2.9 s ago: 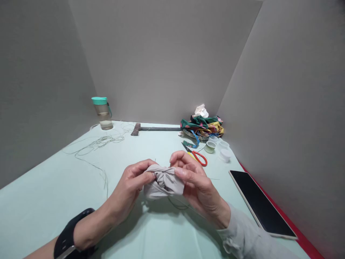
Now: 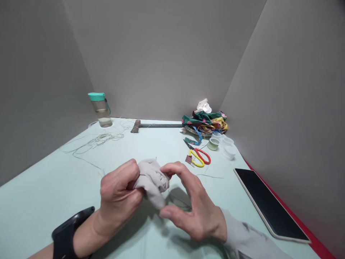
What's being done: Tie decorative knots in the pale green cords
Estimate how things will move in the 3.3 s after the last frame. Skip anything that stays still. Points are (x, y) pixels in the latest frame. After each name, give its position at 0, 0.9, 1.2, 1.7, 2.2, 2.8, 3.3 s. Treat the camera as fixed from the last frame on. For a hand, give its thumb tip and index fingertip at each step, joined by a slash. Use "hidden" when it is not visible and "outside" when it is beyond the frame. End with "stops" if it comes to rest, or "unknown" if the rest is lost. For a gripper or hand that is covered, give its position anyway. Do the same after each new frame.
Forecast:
light grey fabric arm sleeve: (152, 181) (162, 202) (174, 187) (148, 206) (176, 168) (175, 154) (158, 154)
left hand: (144, 181)/(121, 193) (154, 192)/(159, 187) (163, 192)/(173, 166) (158, 177)/(145, 176) (169, 182)/(168, 193) (127, 139)/(126, 141) (123, 127)/(129, 126)
right hand: (159, 207)/(159, 175) (168, 188)/(168, 176) (175, 171)/(176, 160) (160, 196)/(160, 170) (181, 164)/(183, 160) unknown

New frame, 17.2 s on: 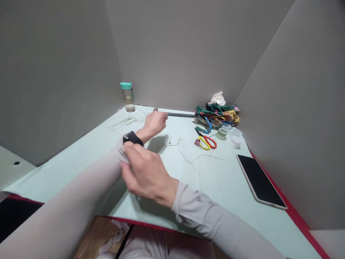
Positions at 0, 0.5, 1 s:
left hand: (175, 118)/(174, 114) (179, 93)/(179, 97) unknown
right hand: (125, 161)/(119, 155) (137, 163)/(142, 166) (147, 149)/(146, 143)

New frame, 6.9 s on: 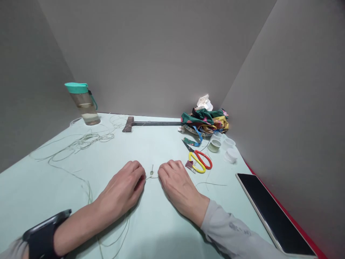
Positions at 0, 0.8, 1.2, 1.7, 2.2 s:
knotted pale green cord: (151, 176) (152, 174) (152, 178) (150, 177) (151, 192)
left hand: (144, 180)/(142, 183) (151, 177)/(145, 181) (154, 168)/(150, 178) (155, 163)/(151, 171) (158, 187)/(151, 199)
right hand: (163, 177)/(161, 179) (164, 185)/(161, 189) (162, 204)/(159, 213) (156, 204)/(156, 213) (167, 195)/(158, 195)

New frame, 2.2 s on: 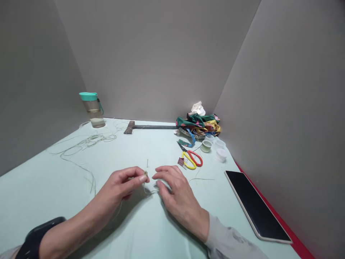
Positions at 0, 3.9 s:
knotted pale green cord: (146, 181) (140, 219)
right hand: (159, 182)/(150, 183) (150, 207)/(148, 217)

